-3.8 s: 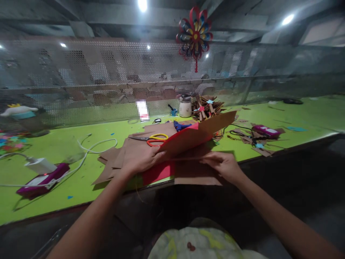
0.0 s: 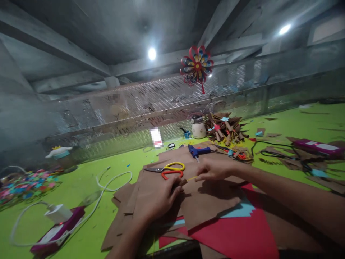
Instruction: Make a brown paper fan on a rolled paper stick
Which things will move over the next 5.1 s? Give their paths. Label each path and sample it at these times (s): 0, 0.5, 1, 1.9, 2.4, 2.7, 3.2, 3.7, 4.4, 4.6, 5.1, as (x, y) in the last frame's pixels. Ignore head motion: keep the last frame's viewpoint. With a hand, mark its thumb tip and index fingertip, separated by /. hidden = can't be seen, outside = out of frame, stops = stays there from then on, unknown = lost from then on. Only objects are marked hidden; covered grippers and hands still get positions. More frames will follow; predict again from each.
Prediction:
brown paper sheet: (208, 199) (208, 199) (204, 203) (204, 218) (196, 196) (201, 201) (201, 201) (204, 210) (204, 191) (206, 182) (199, 181)
rolled brown paper stick: (182, 183) (187, 190) (184, 195) (177, 179) (179, 183) (180, 181) (182, 184) (188, 202) (187, 195) (188, 188) (189, 198)
yellow string: (192, 178) (209, 182) (208, 184) (201, 182) (187, 181) (186, 181) (198, 174) (200, 198) (195, 194) (194, 187) (198, 196)
left hand: (182, 187)/(184, 185) (186, 192)/(187, 193) (183, 196)/(182, 198) (176, 184)/(178, 181) (180, 186)/(180, 187) (181, 184)/(181, 183) (182, 188)/(181, 188) (188, 202)/(187, 205) (187, 197)/(184, 201) (186, 189)/(184, 192) (189, 199)/(187, 201)
right hand: (198, 181)/(200, 184) (234, 178)/(236, 181) (211, 215)/(206, 216) (233, 216)/(228, 223) (213, 186)/(217, 192) (209, 172)/(197, 169) (213, 169)/(220, 172) (222, 207)/(214, 203) (204, 209)/(204, 218) (200, 206)/(198, 212) (171, 173)/(171, 171)

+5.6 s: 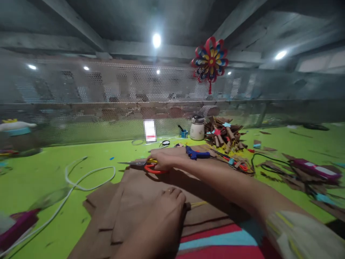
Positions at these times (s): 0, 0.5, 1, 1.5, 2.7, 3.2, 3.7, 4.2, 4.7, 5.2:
scissors with yellow and orange handles: (147, 165) (131, 176) (133, 177) stops
blue glue gun: (196, 154) (196, 154) (194, 154) (211, 139) (203, 175) (204, 175) (203, 174) (203, 173) (205, 172) (203, 175)
rolled brown paper stick: (187, 206) (183, 198) (184, 184) (181, 189) stops
yellow string: (199, 204) (199, 199) (218, 197) (212, 198) stops
left hand: (186, 206)/(187, 208) (183, 199)/(180, 204) (184, 189)/(178, 189) (180, 192)/(177, 193) (180, 192)/(177, 196) (180, 193)/(177, 195) (182, 192)/(178, 193) (181, 191)/(178, 193) (184, 190)/(180, 194) (178, 189)/(177, 191)
right hand: (154, 171)/(147, 163) (152, 166)/(146, 162) (202, 158)/(196, 155) (210, 145)/(206, 149) (209, 180)/(214, 191) (209, 179)/(216, 191) (209, 178)/(215, 190) (209, 177)/(214, 188) (211, 175)/(216, 188) (207, 180)/(214, 191)

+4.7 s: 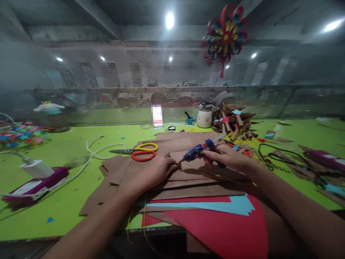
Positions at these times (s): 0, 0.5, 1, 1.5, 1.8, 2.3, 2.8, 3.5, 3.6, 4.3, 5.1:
rolled brown paper stick: (177, 165) (177, 166) (176, 167) (177, 165) (177, 163) (177, 166) (176, 158) (177, 161) stops
left hand: (179, 165)/(176, 169) (174, 164)/(173, 166) (172, 165)/(174, 167) (174, 164)/(174, 166) (172, 164)/(173, 163) (176, 168)/(175, 166) (176, 163)/(176, 163) (176, 164)/(172, 166) (176, 164)/(172, 167) (174, 163)/(173, 168) (174, 162)/(168, 173)

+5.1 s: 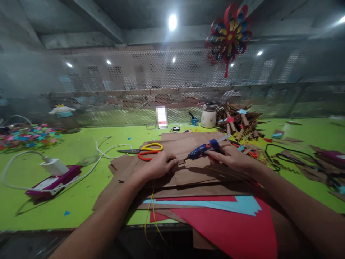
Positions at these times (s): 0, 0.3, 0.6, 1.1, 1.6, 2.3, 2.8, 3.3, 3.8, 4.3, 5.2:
brown paper sheet: (203, 171) (203, 171) (203, 171) (203, 171) (203, 171) (203, 171) (203, 171) (197, 169) (197, 170) (196, 167) (192, 167)
blue glue gun: (204, 150) (203, 151) (204, 151) (205, 151) (221, 131) (211, 141) (215, 144) stops
rolled brown paper stick: (181, 162) (181, 162) (181, 162) (181, 161) (181, 159) (181, 167) (178, 168) (178, 172) (179, 175) (178, 178) hidden
yellow string: (209, 168) (209, 168) (209, 168) (209, 168) (209, 168) (211, 169) (188, 168) (184, 173) (187, 176) (185, 177) hidden
left hand: (179, 161)/(174, 171) (179, 161)/(174, 172) (179, 161)/(174, 171) (179, 160)/(173, 170) (183, 160)/(179, 165) (179, 169)/(177, 169) (175, 170)/(174, 169) (174, 174)/(174, 174) (175, 176)/(173, 177) (173, 179)/(171, 181) (171, 178)/(168, 186)
right hand: (208, 154)/(215, 163) (207, 155)/(216, 163) (208, 155)/(216, 163) (209, 154)/(216, 164) (217, 136)/(216, 142) (215, 145)/(212, 141) (197, 163)/(194, 164) (188, 186)/(186, 185) (191, 179)/(193, 186) (190, 182)/(190, 185) (188, 176)/(188, 180)

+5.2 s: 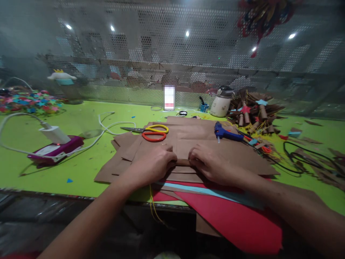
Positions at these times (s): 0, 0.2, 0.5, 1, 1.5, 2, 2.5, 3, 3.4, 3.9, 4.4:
left hand: (176, 161)/(172, 168) (175, 161)/(172, 168) (175, 162)/(178, 156) (175, 165)/(180, 165) (174, 165)/(183, 164) (174, 165)/(183, 163) stops
right hand: (194, 162)/(193, 166) (193, 160)/(193, 165) (192, 159)/(192, 164) (192, 159)/(195, 164) (191, 158)/(197, 164) (201, 158)/(198, 161) (226, 154)/(225, 155) (218, 159)/(226, 166) (191, 157)/(184, 155) (192, 157)/(187, 159) (210, 163)/(205, 163)

